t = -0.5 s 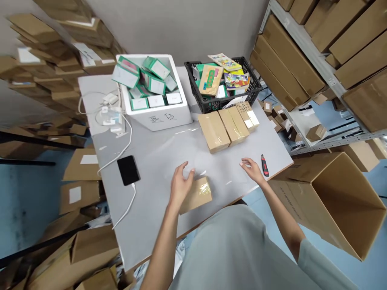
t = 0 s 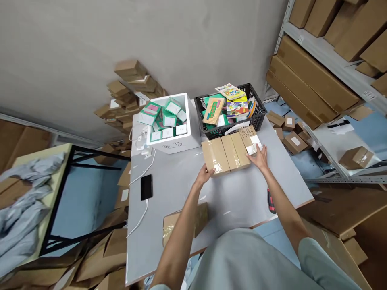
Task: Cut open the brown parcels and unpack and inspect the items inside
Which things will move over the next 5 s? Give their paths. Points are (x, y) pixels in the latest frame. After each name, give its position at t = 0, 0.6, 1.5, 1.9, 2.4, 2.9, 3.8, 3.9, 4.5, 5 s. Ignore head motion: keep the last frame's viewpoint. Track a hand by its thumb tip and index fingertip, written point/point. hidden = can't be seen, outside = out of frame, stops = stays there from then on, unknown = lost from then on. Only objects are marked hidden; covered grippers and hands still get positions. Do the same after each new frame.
small brown parcel with shiny tape: (183, 223) (183, 223) (178, 232) (168, 233) (203, 230) (205, 221) (204, 213) (204, 213) (205, 219) (206, 218)
row of brown cardboard parcels: (231, 151) (245, 147) (245, 143) stops
red and black utility knife: (271, 201) (271, 201) (271, 201) (271, 201) (271, 201) (271, 201) (255, 199) (246, 203) (196, 231) (194, 233)
left hand: (217, 167)/(212, 163) (230, 166)/(225, 160) (196, 236)/(182, 218) (161, 250)/(153, 233) (192, 243)/(194, 229) (196, 233)/(194, 223) (196, 233)/(184, 214) (195, 231)/(186, 211) (201, 235)/(196, 211) (202, 234)/(196, 211)
right hand: (245, 153)/(257, 144) (262, 149)/(269, 143) (219, 210)/(223, 208) (192, 222)/(196, 222) (221, 225)/(224, 217) (227, 212)/(228, 205) (254, 195)/(255, 195) (244, 195)/(246, 197) (195, 235)/(204, 225) (194, 235)/(203, 225)

